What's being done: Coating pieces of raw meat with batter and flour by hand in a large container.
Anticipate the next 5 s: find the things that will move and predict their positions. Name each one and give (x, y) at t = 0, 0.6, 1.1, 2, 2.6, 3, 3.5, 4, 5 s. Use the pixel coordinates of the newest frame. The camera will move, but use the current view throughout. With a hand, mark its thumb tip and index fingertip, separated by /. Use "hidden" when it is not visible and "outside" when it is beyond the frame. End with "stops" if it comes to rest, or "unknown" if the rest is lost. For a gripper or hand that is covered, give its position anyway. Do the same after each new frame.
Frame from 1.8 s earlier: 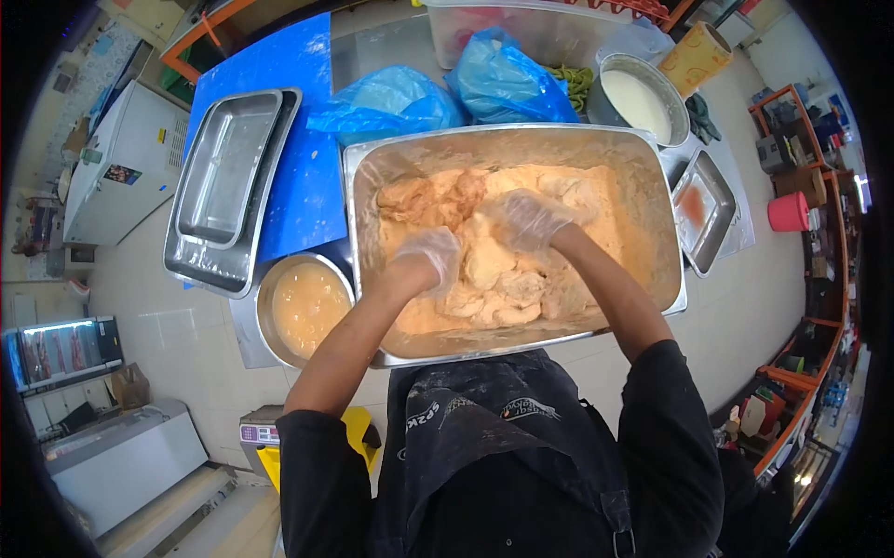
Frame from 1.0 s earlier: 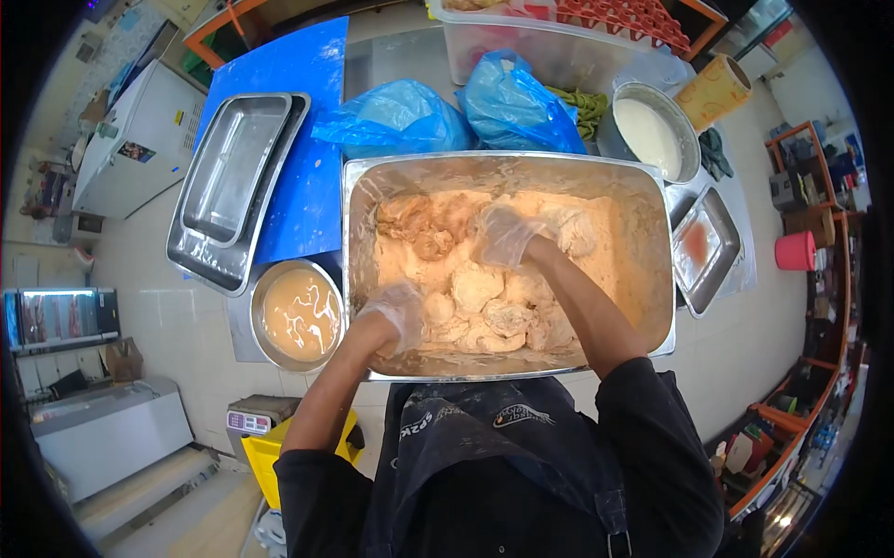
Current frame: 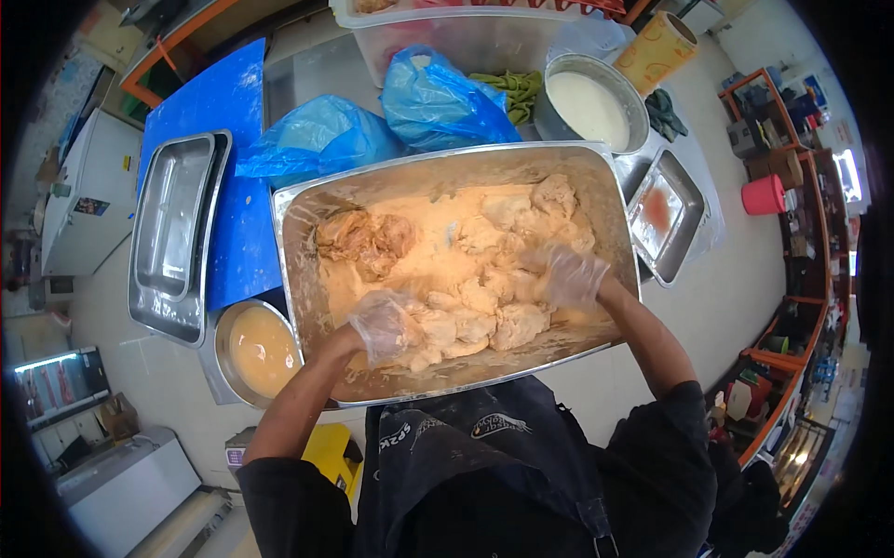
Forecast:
floured chicken piece: (423, 335) (410, 338) (395, 326) (263, 364) (274, 341) (275, 350) (280, 355) (279, 356) (289, 363)
floured chicken piece: (520, 283) (520, 283) (520, 283) (520, 283) (553, 260) (550, 268) (545, 278) (539, 285) (270, 333)
left hand: (401, 318)/(410, 303) (423, 313)/(430, 301) (413, 324)/(412, 314) (262, 376)/(252, 370) (292, 354)/(285, 345) (282, 362)/(274, 349) (286, 366)/(279, 355) (280, 368)/(275, 358) (276, 377)/(261, 363)
right hand: (533, 284)/(524, 251) (531, 240)/(540, 233) (563, 255)/(558, 252) (572, 240)/(574, 232) (571, 242)/(561, 235) (567, 256)/(562, 239) (558, 272)/(556, 245) (554, 269)/(559, 241) (284, 336)/(275, 321)

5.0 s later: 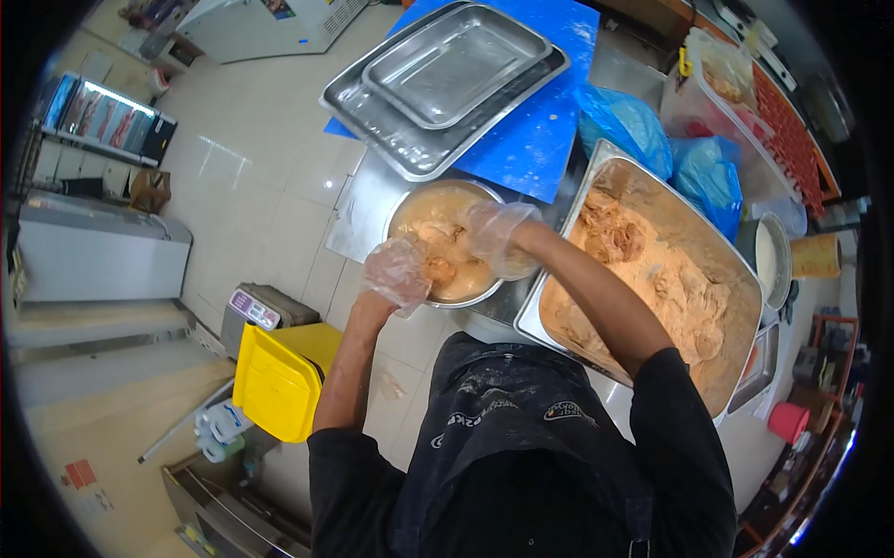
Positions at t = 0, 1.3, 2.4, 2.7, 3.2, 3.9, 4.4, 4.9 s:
floured chicken piece: (436, 268) (452, 226) (442, 215) (595, 166) (629, 226) stops
floured chicken piece: (468, 230) (471, 245) (473, 246) (612, 240) (673, 256) stops
floured chicken piece: hidden hidden hidden hidden (597, 314) (604, 315) (591, 293) (582, 303)
left hand: (424, 270)/(418, 247) (439, 259)/(436, 250) (438, 262)/(435, 254) (571, 221)/(588, 206) (587, 327)/(581, 309) (578, 312)/(584, 309) (571, 314)/(570, 300) (562, 299)/(550, 286)
right hand: (470, 242)/(461, 223) (486, 243)/(471, 230) (497, 251)/(466, 232) (629, 252)/(609, 198) (629, 323)/(630, 306) (651, 310)/(645, 297) (627, 301)/(631, 297) (637, 305)/(640, 293)

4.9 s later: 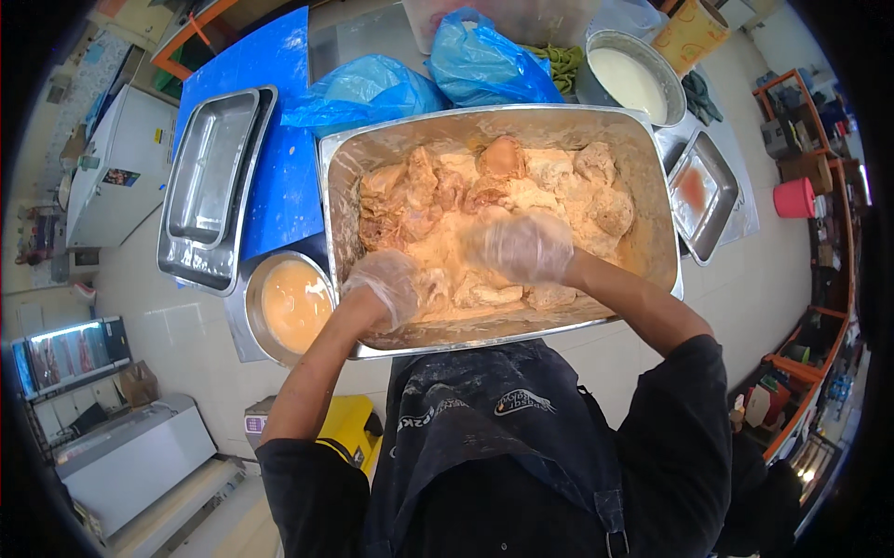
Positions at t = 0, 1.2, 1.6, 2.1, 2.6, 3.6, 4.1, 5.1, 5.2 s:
floured chicken piece: (416, 287) (314, 302) (316, 288) (284, 312) (279, 279) (286, 275) (278, 265) (441, 167) (441, 167)
floured chicken piece: (489, 290) (493, 259) (488, 262) (367, 275) (312, 314) (327, 305) (318, 300) (501, 155) (501, 155)
left hand: (416, 286)/(401, 280) (317, 300)/(311, 292) (317, 292)/(311, 280) (272, 319)/(265, 309) (260, 303)/(252, 290) (261, 305)/(260, 299) (245, 299)/(249, 300) (503, 187)/(502, 174) (530, 197)/(529, 193)
right hand: (494, 239)/(488, 226) (516, 254)/(510, 251) (508, 260)/(506, 250) (405, 274)/(381, 240) (322, 301)/(312, 301) (316, 317)/(327, 294) (306, 311)/(300, 299) (508, 266)/(509, 258) (512, 282)/(513, 275)

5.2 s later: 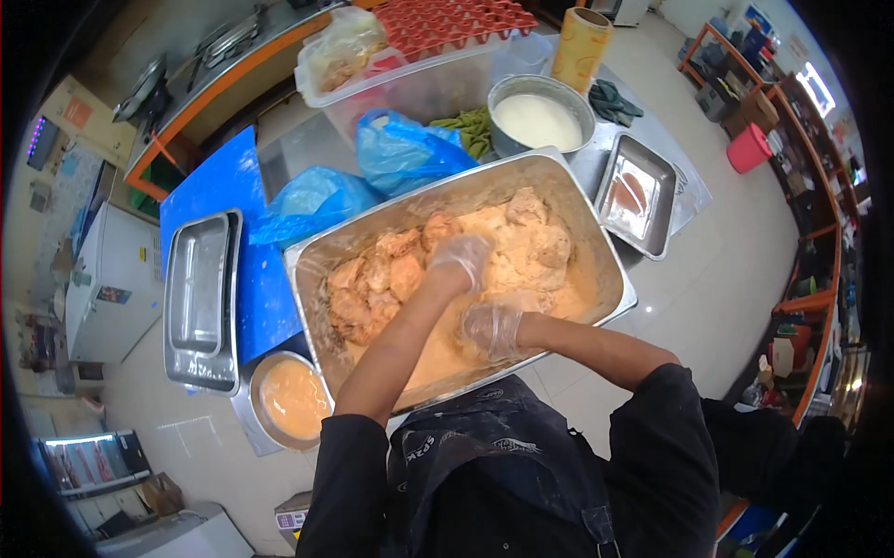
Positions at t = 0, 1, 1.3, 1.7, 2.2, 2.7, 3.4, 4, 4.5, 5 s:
floured chicken piece: (482, 258) (402, 344) (273, 387) (295, 405) (314, 393) (317, 381) (321, 384) (282, 406) (278, 373) (371, 259)
floured chicken piece: (489, 226) (448, 215) (462, 241) (296, 380) (318, 382) (317, 368) (319, 367) (291, 390) (304, 358) (401, 261)
left hand: (475, 256)/(474, 253) (417, 339)/(408, 303) (282, 391)/(274, 370) (295, 400)/(276, 386) (302, 406)/(295, 396) (305, 390)/(308, 387) (296, 397)/(293, 388) (261, 420)/(249, 410) (268, 386)/(256, 366) (447, 286)/(457, 270)
right hand: (479, 336)/(480, 330) (474, 220)/(459, 202) (462, 236)/(444, 211) (292, 373)/(279, 361) (311, 389)/(304, 384) (306, 376)/(306, 369) (308, 380)/(299, 373) (270, 413)/(254, 402) (282, 391)/(266, 377) (524, 323)/(511, 310)

